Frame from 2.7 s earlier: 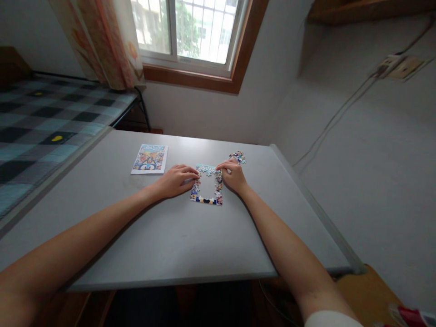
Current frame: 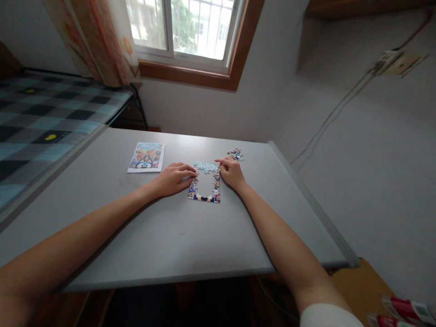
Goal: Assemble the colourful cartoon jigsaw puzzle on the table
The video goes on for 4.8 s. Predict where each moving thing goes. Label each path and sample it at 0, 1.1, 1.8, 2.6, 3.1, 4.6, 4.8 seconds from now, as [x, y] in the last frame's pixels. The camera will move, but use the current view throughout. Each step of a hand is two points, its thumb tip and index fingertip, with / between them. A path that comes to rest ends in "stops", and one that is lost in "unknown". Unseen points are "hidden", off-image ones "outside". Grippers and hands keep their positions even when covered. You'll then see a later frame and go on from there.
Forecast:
light blue jigsaw piece: hidden hidden hidden [243, 158] [243, 161] [213, 169] [213, 169]
right hand: [222, 166]/[213, 163] [224, 168]/[220, 172] [250, 157]/[245, 153] [244, 164]/[241, 156] [245, 164]/[243, 161] [213, 171]/[211, 172] [213, 171]/[211, 172]

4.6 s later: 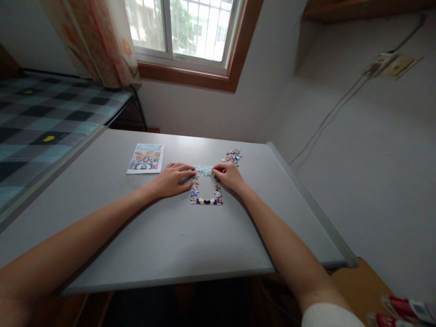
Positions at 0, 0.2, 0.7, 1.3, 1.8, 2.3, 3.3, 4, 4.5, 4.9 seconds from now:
light blue jigsaw piece: [213, 170] [212, 170] [214, 169] [212, 170] [213, 171] [212, 170] [212, 169] [212, 170] [203, 171] [201, 171]
right hand: [213, 171]/[210, 173] [212, 171]/[210, 173] [214, 170]/[212, 171] [213, 172]/[211, 172] [214, 174]/[213, 174] [214, 173]/[212, 173] [213, 172]/[211, 172] [213, 172]/[211, 171] [203, 171]/[201, 172] [203, 171]/[200, 172]

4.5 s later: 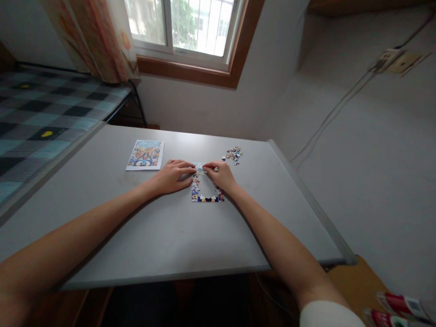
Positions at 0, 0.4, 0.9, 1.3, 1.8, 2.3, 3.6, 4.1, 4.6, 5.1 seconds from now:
right hand: [203, 169]/[201, 169] [203, 169]/[200, 169] [202, 168]/[200, 169] [210, 170]/[202, 170] [205, 172]/[202, 175] [215, 167]/[204, 167] [206, 170]/[199, 175] [214, 167]/[202, 166] [237, 158]/[229, 155] [245, 160]/[240, 152]

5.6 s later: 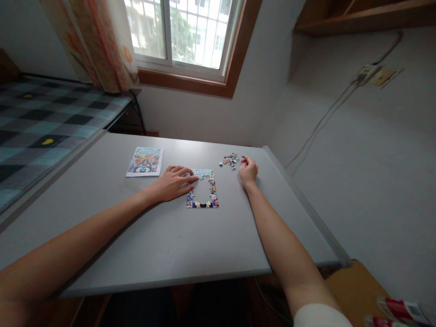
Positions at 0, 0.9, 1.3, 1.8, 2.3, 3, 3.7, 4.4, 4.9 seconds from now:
right hand: [245, 167]/[241, 157] [237, 165]/[236, 161] [234, 167]/[234, 167] [233, 164]/[235, 158] [229, 163]/[233, 158] [225, 163]/[226, 158] [236, 165]/[237, 151] [238, 164]/[234, 162] [238, 163]/[235, 156]

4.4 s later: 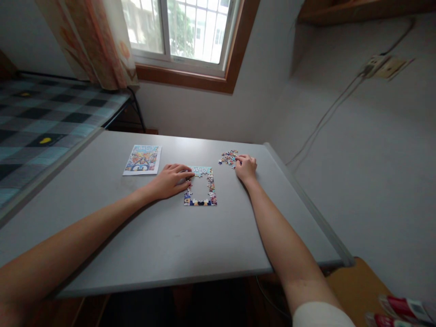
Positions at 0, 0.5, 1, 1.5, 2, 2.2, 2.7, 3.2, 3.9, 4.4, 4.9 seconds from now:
pale multicoloured jigsaw piece: [236, 158] [237, 157] [217, 164] [208, 171] stops
right hand: [238, 161]/[234, 159] [238, 160]/[235, 153] [218, 163]/[219, 162] [208, 171]/[208, 171] [207, 173]/[204, 173] [207, 173]/[204, 174] [207, 172]/[204, 173] [205, 176]/[203, 173] [206, 171]/[207, 171] stops

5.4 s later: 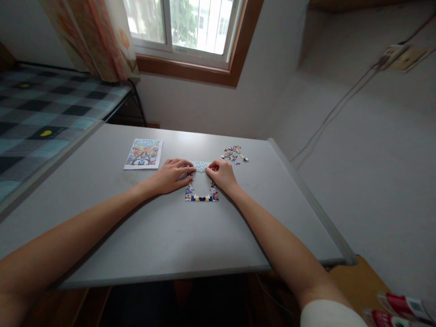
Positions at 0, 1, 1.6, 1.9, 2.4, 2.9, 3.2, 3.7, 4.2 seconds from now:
right hand: [207, 168]/[208, 171] [211, 169]/[208, 174] [207, 169]/[206, 175] [212, 168]/[202, 170] [219, 165]/[208, 169] [216, 168]/[206, 172] [217, 165]/[207, 166] [201, 175]/[197, 171] [208, 164]/[203, 164]

